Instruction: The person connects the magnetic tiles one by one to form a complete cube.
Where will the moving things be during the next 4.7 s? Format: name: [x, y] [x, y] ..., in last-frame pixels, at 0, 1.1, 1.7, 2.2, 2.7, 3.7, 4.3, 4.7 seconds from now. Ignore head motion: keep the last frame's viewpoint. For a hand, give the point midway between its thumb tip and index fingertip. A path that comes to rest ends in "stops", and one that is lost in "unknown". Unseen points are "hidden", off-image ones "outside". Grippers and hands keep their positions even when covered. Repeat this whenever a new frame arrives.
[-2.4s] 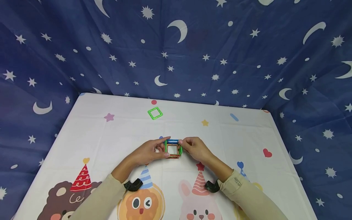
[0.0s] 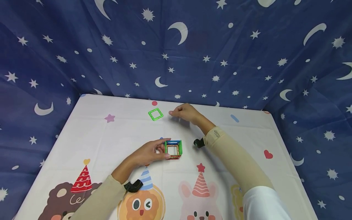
green square magnetic tile: [156, 114] [156, 116] [165, 111] [177, 122] [180, 134] [174, 148] stops
right hand: [171, 115] [161, 114] [170, 113] [182, 124] [185, 136] [181, 150] stops

